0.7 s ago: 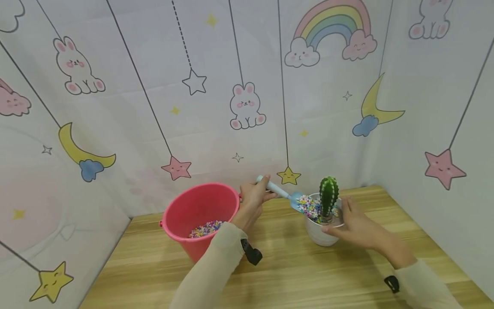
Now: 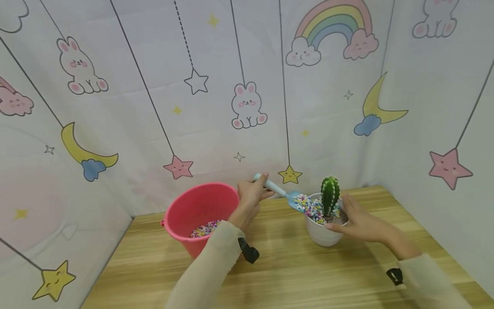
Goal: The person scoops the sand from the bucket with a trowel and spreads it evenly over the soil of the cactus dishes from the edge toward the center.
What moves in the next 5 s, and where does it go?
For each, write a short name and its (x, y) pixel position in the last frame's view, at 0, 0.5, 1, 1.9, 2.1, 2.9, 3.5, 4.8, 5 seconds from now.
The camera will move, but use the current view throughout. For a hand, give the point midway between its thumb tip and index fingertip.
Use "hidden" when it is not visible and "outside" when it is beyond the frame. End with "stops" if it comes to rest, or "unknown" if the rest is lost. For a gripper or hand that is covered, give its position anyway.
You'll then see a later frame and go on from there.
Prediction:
light blue trowel: (285, 194) (282, 190) (281, 188) (281, 188) (280, 188) (279, 190) (281, 190) (256, 176) (243, 170)
left hand: (262, 176) (261, 173) (260, 170) (261, 168) (260, 170) (259, 170) (264, 168) (234, 149) (220, 143)
right hand: (326, 208) (326, 208) (326, 207) (325, 208) (323, 211) (324, 209) (324, 209) (329, 184) (313, 177)

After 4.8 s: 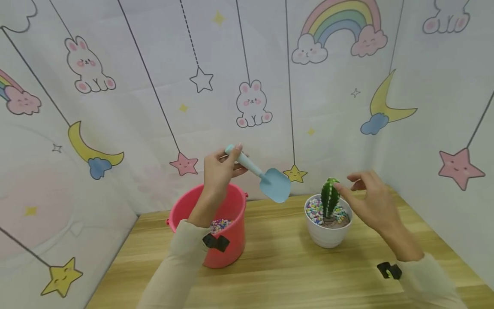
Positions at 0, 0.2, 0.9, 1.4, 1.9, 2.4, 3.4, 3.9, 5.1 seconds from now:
light blue trowel: (261, 175) (248, 169) (219, 171) (211, 181) (216, 196) (224, 202) (229, 206) (229, 207) (218, 210)
left hand: (239, 148) (225, 141) (201, 143) (198, 155) (210, 176) (224, 182) (230, 190) (229, 190) (213, 191)
right hand: (335, 183) (319, 177) (259, 181) (235, 192) (226, 204) (227, 204) unknown

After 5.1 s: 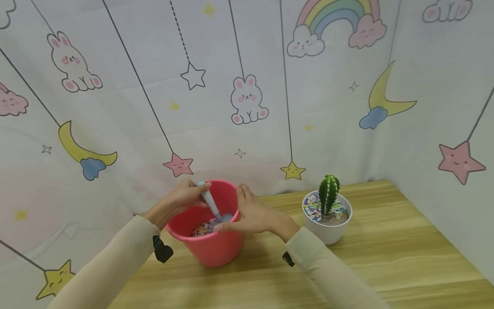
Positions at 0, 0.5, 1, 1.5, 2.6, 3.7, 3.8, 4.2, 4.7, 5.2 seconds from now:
light blue trowel: (215, 209) (209, 209) (207, 208) (203, 200) (196, 195) (214, 192) (217, 192) (233, 194) (252, 196) (267, 193)
left hand: (209, 191) (196, 187) (189, 185) (182, 181) (170, 176) (184, 174) (186, 175) (202, 177) (221, 178) (238, 175)
right hand: (220, 207) (221, 207) (221, 206) (222, 204) (220, 205) (255, 204) (262, 204) (293, 205) (329, 207) (337, 206)

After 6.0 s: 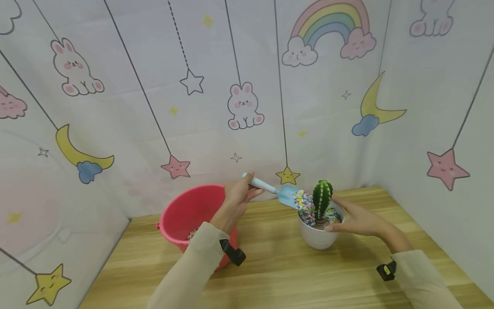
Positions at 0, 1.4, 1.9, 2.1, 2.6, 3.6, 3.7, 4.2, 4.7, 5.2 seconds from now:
light blue trowel: (277, 191) (276, 196) (276, 197) (275, 196) (273, 195) (279, 195) (283, 195) (288, 195) (272, 190) (229, 182)
left hand: (249, 173) (251, 177) (251, 177) (251, 176) (251, 174) (265, 173) (271, 174) (278, 179) (257, 173) (210, 162)

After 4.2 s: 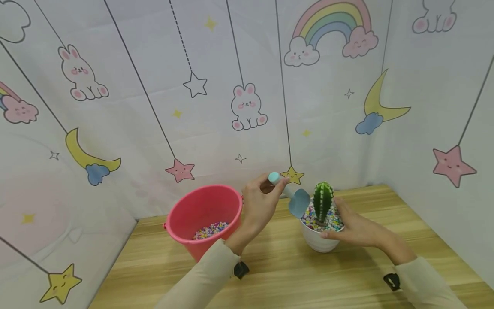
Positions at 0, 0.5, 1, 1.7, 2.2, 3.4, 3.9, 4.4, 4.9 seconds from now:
light blue trowel: (292, 194) (275, 189) (233, 182) (200, 187) (205, 200) (216, 211) (217, 212) (219, 214) (217, 217)
left hand: (282, 178) (261, 173) (214, 162) (186, 164) (202, 181) (218, 193) (221, 194) (222, 196) (221, 199)

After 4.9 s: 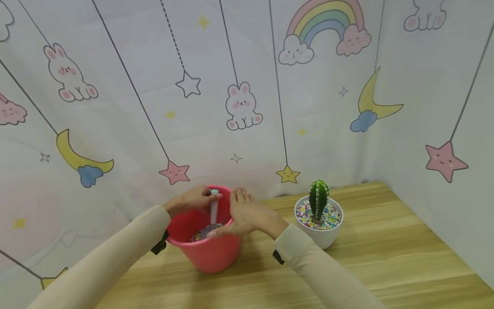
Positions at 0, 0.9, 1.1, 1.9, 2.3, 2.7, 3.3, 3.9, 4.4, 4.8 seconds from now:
light blue trowel: (213, 219) (209, 219) (209, 218) (208, 218) (207, 218) (206, 216) (205, 212) (205, 210) (204, 206) (204, 206)
left hand: (217, 200) (207, 201) (206, 200) (201, 196) (197, 195) (194, 192) (189, 189) (187, 187) (184, 186) (182, 186)

